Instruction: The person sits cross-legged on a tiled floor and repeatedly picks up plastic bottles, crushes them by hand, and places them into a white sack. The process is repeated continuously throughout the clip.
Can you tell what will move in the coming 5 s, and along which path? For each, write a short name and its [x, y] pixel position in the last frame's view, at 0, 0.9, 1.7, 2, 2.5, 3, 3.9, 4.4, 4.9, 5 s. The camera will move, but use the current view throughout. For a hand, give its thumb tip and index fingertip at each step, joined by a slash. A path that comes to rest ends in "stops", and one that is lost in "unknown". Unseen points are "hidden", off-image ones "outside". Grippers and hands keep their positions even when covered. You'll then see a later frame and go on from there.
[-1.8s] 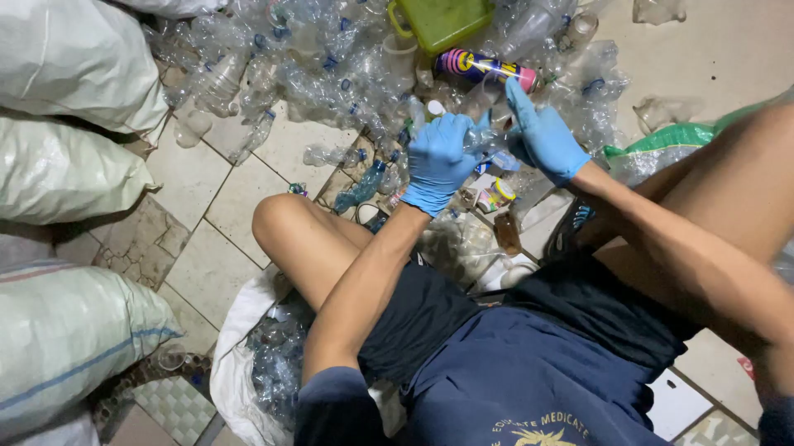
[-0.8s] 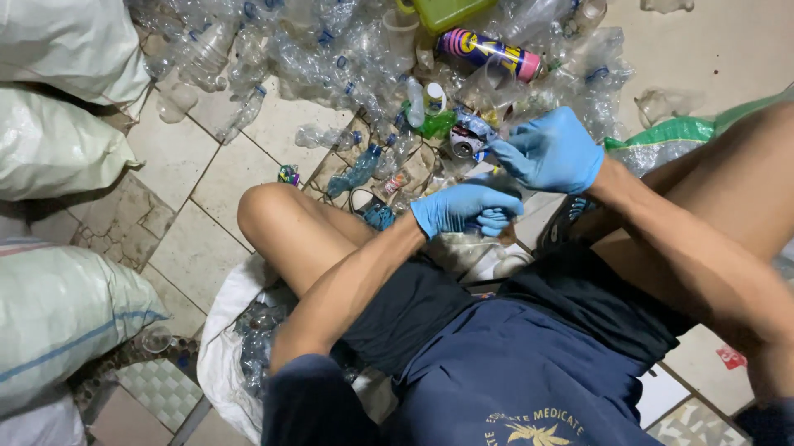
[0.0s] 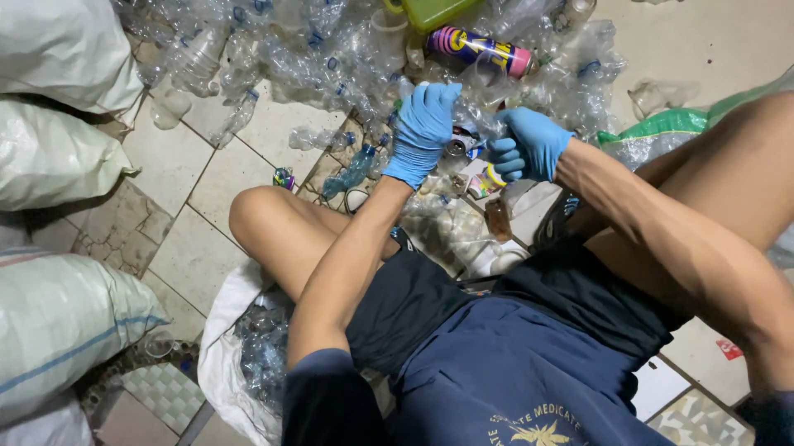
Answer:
clear plastic bottle: [478, 120] [476, 125] [489, 184] [498, 165] [483, 118] [432, 126] [292, 366] [275, 398] hidden hidden
left hand: [447, 96]/[455, 83] [465, 145]/[462, 153] [510, 247]/[486, 236] [540, 215]/[521, 205] [499, 129]/[499, 129] [448, 141]/[438, 121] [303, 373]/[302, 377] [283, 399]/[289, 405] [226, 382]/[219, 387] [226, 370]/[221, 371]
right hand: [487, 131]/[514, 140] [501, 89]/[521, 115] [486, 110]/[488, 156] [484, 99]/[472, 131] [500, 82]/[505, 101] [530, 13]/[519, 54] unknown

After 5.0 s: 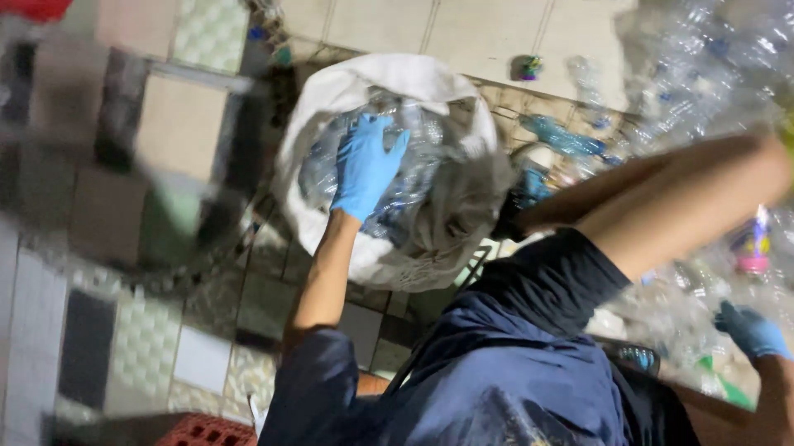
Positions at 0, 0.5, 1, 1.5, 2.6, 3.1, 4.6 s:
clear plastic bottle with blue neck ring: hidden hidden hidden [709, 76] outside [766, 251] [756, 284]
left hand: [408, 132]/[395, 124] outside [786, 28]/[786, 28] [761, 35]/[751, 34] outside outside outside
right hand: [721, 297]/[714, 319] [703, 220]/[695, 232] [669, 93]/[688, 87] [698, 76]/[708, 85] outside/[778, 279] [743, 249]/[746, 253] [790, 272]/[720, 260]

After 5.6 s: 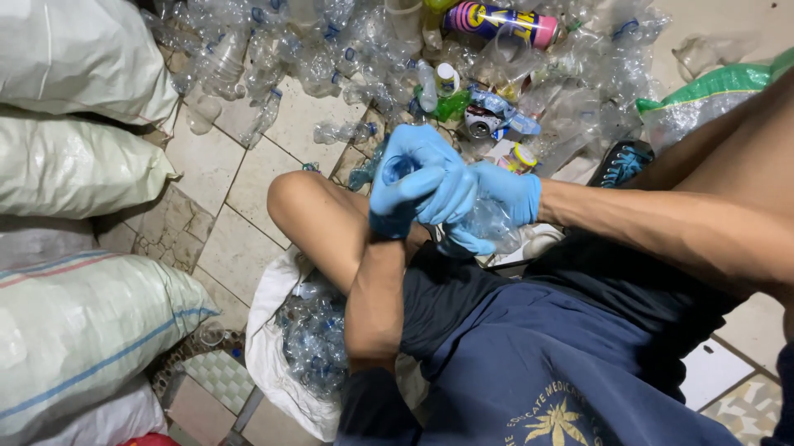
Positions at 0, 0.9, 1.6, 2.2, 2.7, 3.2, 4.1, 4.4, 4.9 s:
clear plastic bottle with blue neck ring: [465, 208] [448, 145] [450, 176] [445, 152] [448, 155] [454, 154] [459, 145] [454, 133] [461, 176]
left hand: [458, 186]/[428, 224] [421, 97]/[404, 133] [334, 117]/[388, 146] [392, 72]/[407, 130] [423, 89]/[416, 132] [342, 114]/[412, 66] [432, 102]/[434, 145] [418, 104]/[418, 139] [452, 182]/[442, 198]
right hand: [450, 168]/[444, 189] [442, 131]/[466, 148] [446, 150]/[486, 202] [467, 141]/[460, 105] [436, 168]/[472, 169] [442, 132]/[484, 172] [468, 130]/[481, 138] [459, 100]/[470, 129] [455, 126]/[448, 123]

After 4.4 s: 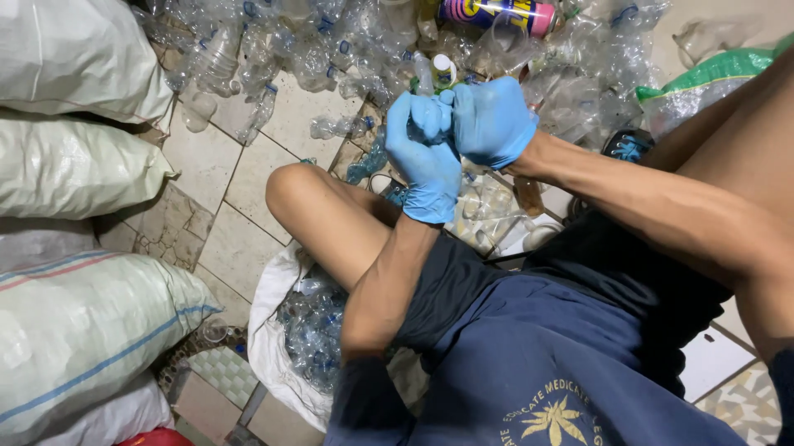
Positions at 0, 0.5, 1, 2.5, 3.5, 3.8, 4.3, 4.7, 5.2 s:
clear plastic bottle with blue neck ring: [452, 130] [459, 174] [465, 205] [454, 135] [454, 126] [454, 117] [420, 99] [288, 258] [343, 340]
left hand: [413, 101]/[414, 137] [450, 181]/[440, 197] [460, 217]/[456, 218] [444, 99]/[443, 132] [440, 106]/[435, 117] [425, 83]/[430, 94] [414, 88]/[396, 135] [279, 255]/[292, 247] [333, 329]/[331, 324]
right hand: [456, 96]/[468, 124] [452, 122]/[445, 119] [365, 207]/[369, 221] [459, 121]/[487, 141] [465, 126]/[479, 135] [471, 94]/[470, 104] [477, 61]/[483, 63] [503, 128]/[526, 115] [525, 116]/[549, 125]

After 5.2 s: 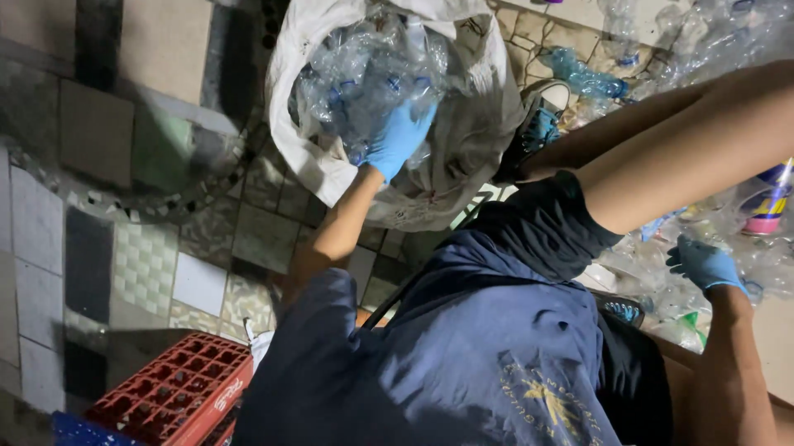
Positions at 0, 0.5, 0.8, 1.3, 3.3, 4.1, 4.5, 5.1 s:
clear plastic bottle with blue neck ring: hidden hidden hidden hidden hidden [747, 184] outside outside
left hand: [433, 102]/[426, 95] [360, 61]/[331, 58] [452, 104]/[448, 109] outside outside outside outside outside
right hand: [681, 235]/[668, 255] [684, 235]/[670, 252] [690, 231]/[688, 238] [660, 246]/[670, 249] [756, 170]/[757, 170] [751, 158]/[747, 164] outside outside

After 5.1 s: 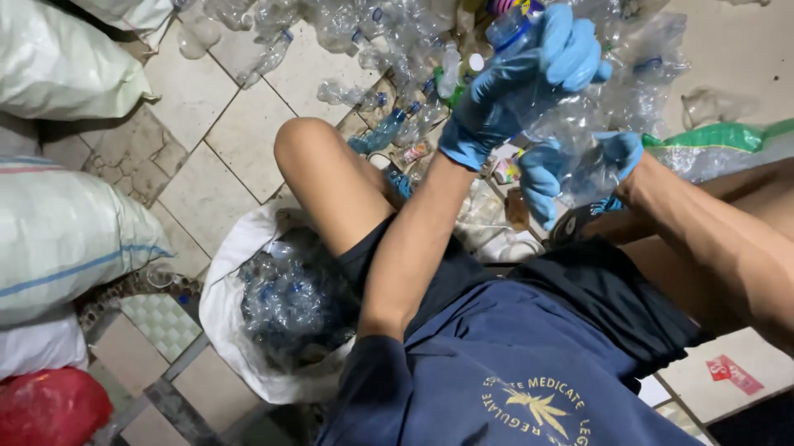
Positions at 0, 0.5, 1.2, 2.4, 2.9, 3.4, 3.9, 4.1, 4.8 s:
clear plastic bottle with blue neck ring: [556, 114] [505, 105] [513, 109] [505, 142] [478, 134] [488, 156] [475, 143] [480, 165] [487, 146]
left hand: [544, 64]/[547, 67] [501, 46]/[508, 70] [464, 34]/[489, 65] [502, 67]/[459, 124] [466, 76]/[468, 94] [481, 112]/[482, 130] [367, 87]/[470, 40] [357, 62]/[426, 150] [420, 77]/[473, 112]
right hand: [627, 149]/[551, 183] [529, 86]/[521, 108] [518, 109]/[513, 164] [537, 168]/[526, 174] [481, 158]/[500, 158] [500, 180]/[508, 170] [511, 161]/[519, 172] [509, 182]/[508, 193] [492, 172]/[501, 159]

